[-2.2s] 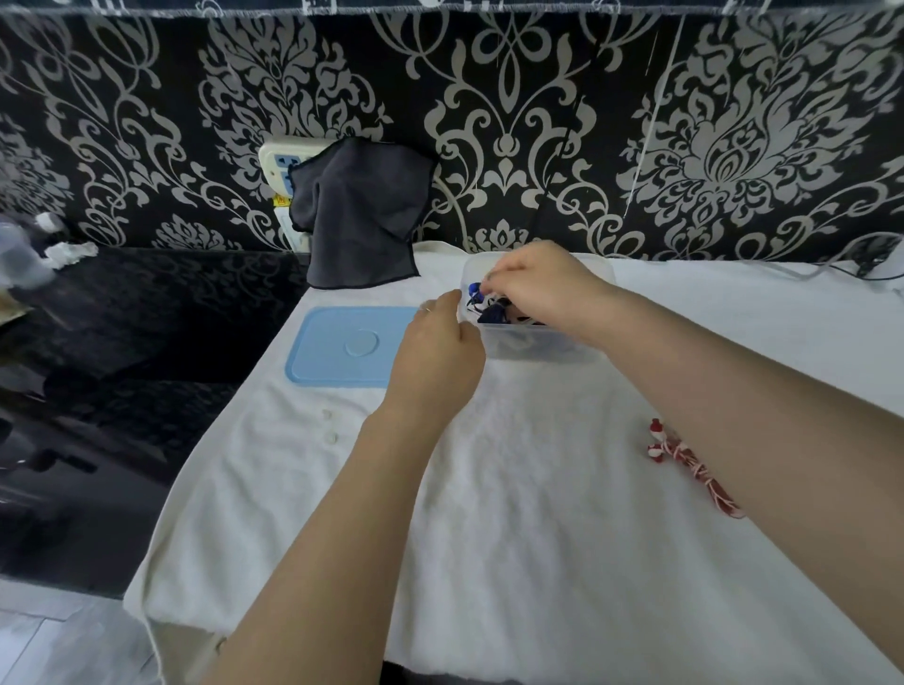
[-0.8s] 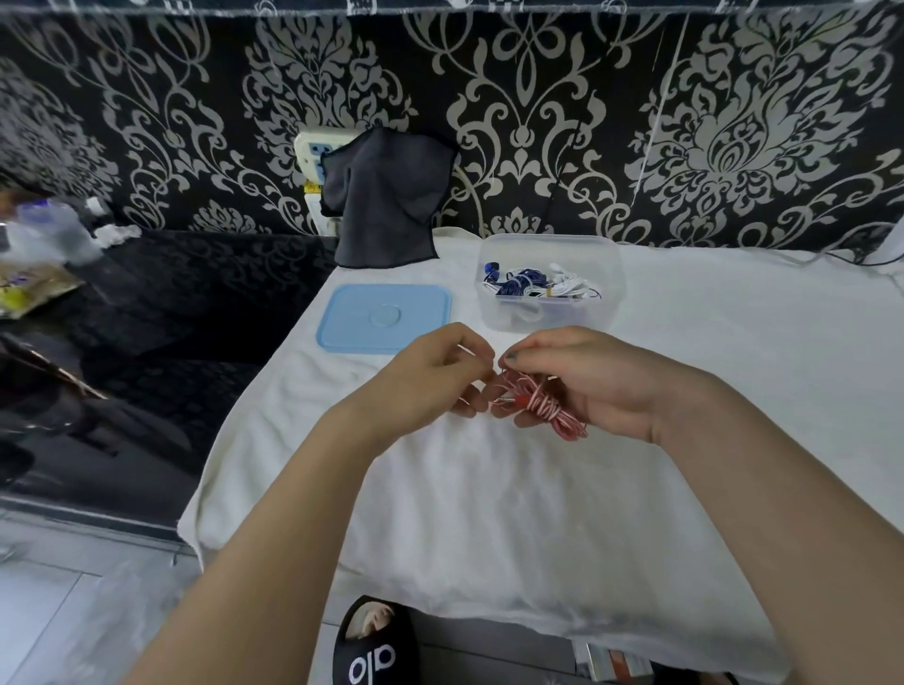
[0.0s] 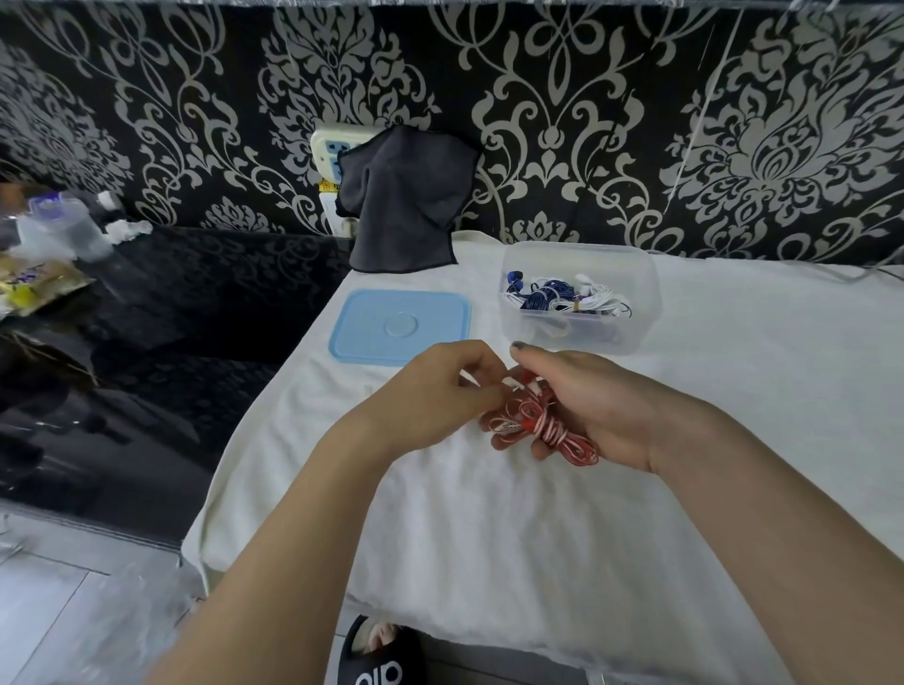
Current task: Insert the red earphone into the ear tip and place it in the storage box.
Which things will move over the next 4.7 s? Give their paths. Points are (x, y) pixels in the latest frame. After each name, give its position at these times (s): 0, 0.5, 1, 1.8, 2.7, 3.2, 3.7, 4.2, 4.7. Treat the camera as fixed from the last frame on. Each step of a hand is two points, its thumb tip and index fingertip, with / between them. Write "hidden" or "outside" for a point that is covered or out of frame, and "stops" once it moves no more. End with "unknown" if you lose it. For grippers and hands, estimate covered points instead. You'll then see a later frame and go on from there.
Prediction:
red and white earphones: (540, 419) (516, 403) (495, 396) (486, 411) (498, 402) (501, 404) (500, 396) (506, 392) (517, 384)
small white ear tip: hidden hidden hidden hidden hidden (470, 365) (469, 357) (474, 351) (475, 345)
left hand: (502, 389)/(504, 389) (470, 370)/(473, 368) (397, 368)/(422, 365) (346, 408)/(355, 390) (456, 380)/(450, 372) (467, 381)/(467, 365) (462, 369)/(466, 359) (464, 358)/(467, 350) (467, 358)/(470, 343)
right hand: (509, 353)/(484, 402) (491, 375)/(484, 376) (482, 372)/(484, 369) (481, 385)/(470, 374) (489, 360)/(480, 360) (496, 362)/(488, 364) (487, 350)/(494, 355) (494, 344)/(494, 349) (490, 341)/(490, 344)

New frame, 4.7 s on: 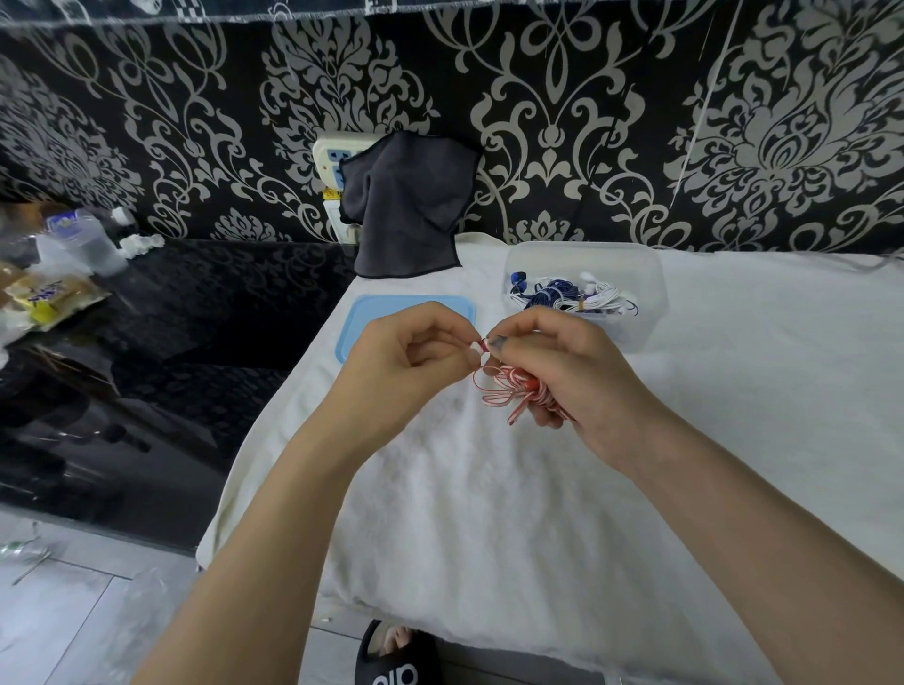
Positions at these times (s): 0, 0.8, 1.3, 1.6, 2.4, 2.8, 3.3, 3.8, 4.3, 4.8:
red and white earphones: (518, 387) (515, 388) (524, 383) (539, 382) (549, 380) (558, 369) (565, 374) (559, 372) (534, 372) (517, 378)
small white ear tip: (476, 349) (473, 350) (481, 345) (486, 344) (495, 338) (507, 324) (515, 319) (494, 324) hidden hidden
left hand: (469, 361)/(472, 347) (469, 363)/(467, 350) (473, 357)/(484, 342) (480, 356)/(487, 340) (489, 344)/(487, 343) (495, 330)/(493, 327) (504, 339)/(501, 328) (497, 340)/(486, 329) (464, 346)/(474, 333) (466, 375)/(470, 368)
right hand: (491, 344)/(492, 347) (492, 340)/(489, 345) (497, 338)/(496, 347) (495, 343)/(494, 342) (504, 343)/(512, 346) (512, 326)/(528, 339) (516, 325)/(530, 340) (516, 326)/(504, 332) (509, 340)/(473, 335) (520, 340)/(534, 332)

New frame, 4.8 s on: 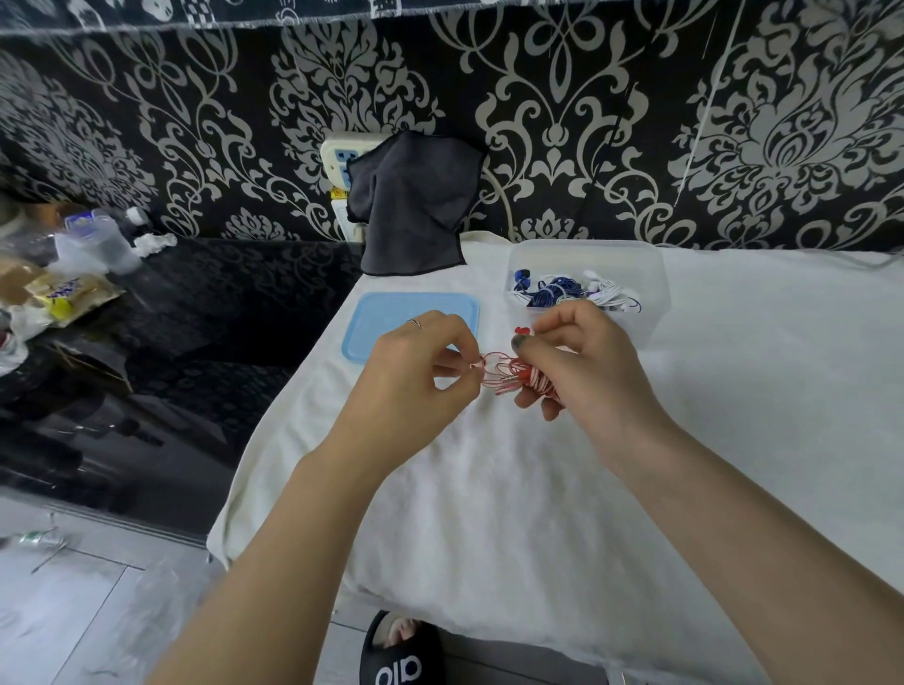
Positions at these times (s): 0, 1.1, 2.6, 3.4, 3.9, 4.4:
red and white earphones: (518, 373) (496, 397) (515, 390) (525, 390) (533, 375) (540, 369)
small white ear tip: hidden hidden (487, 353) (484, 350) (498, 328) (504, 320)
left hand: (468, 370)/(472, 363) (367, 395)/(362, 376) (487, 365)/(475, 354) (490, 365)/(478, 350) (497, 341)/(489, 333) (506, 324)/(503, 323)
right hand: (521, 335)/(535, 328) (485, 356)/(486, 348) (502, 346)/(502, 345) (500, 347)/(502, 355) (497, 341)/(503, 341) (506, 323)/(510, 332)

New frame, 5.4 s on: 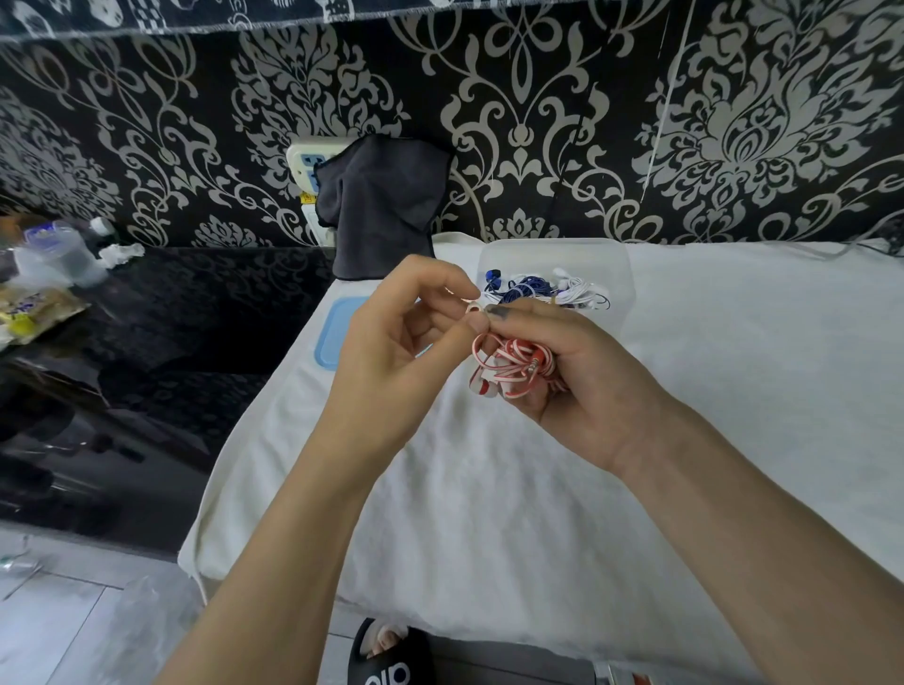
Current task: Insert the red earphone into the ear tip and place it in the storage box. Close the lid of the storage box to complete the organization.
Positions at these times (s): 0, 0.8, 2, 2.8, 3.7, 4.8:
red and white earphones: (514, 364) (513, 367) (533, 374) (541, 364) hidden (580, 287)
blue plastic lid: (339, 328) (339, 328) (339, 328) (339, 328) (384, 328) (532, 170)
small white ear tip: (492, 391) (487, 396) (508, 412) (525, 393) hidden hidden
small white ear tip: (476, 306) (473, 311) (490, 331) (519, 329) hidden hidden
left hand: (482, 318)/(476, 310) (473, 326)/(462, 322) (498, 346)/(476, 339) (501, 337)/(512, 325) (398, 345)/(350, 318) (523, 219)/(516, 202)
right hand: (478, 318)/(476, 327) (474, 316)/(461, 324) (491, 322)/(483, 335) (521, 333)/(508, 328) (494, 241)/(491, 241) (535, 107)/(515, 119)

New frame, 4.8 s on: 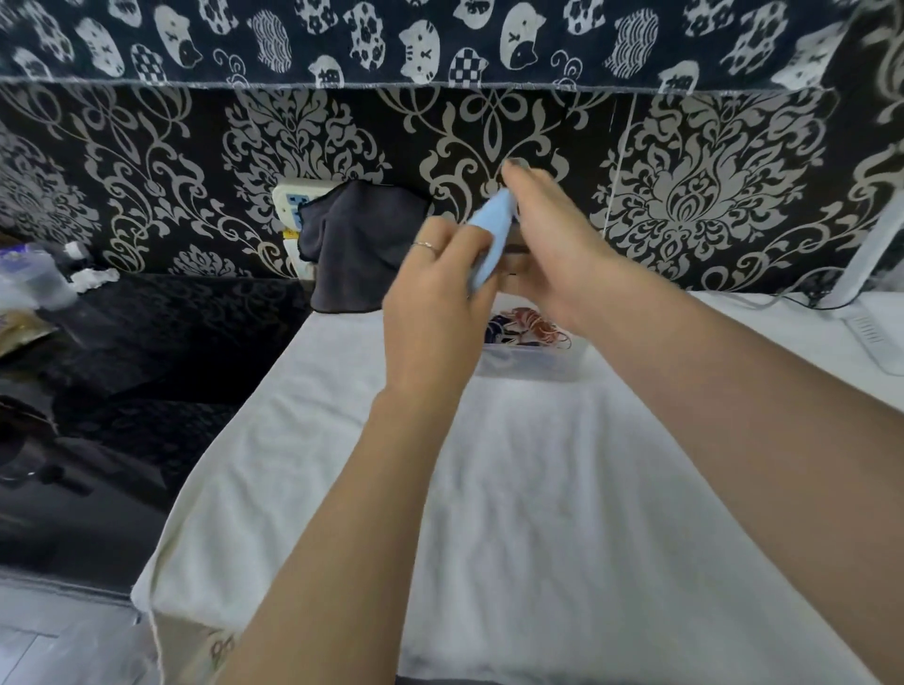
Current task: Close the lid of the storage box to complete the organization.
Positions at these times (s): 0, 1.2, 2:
blue plastic lid: (492, 234) (522, 308) (523, 311)
left hand: (490, 267)/(484, 252) (495, 317)/(461, 292) (523, 329)/(464, 296)
right hand: (501, 173)/(485, 180) (580, 286)/(573, 281) (563, 277)/(556, 291)

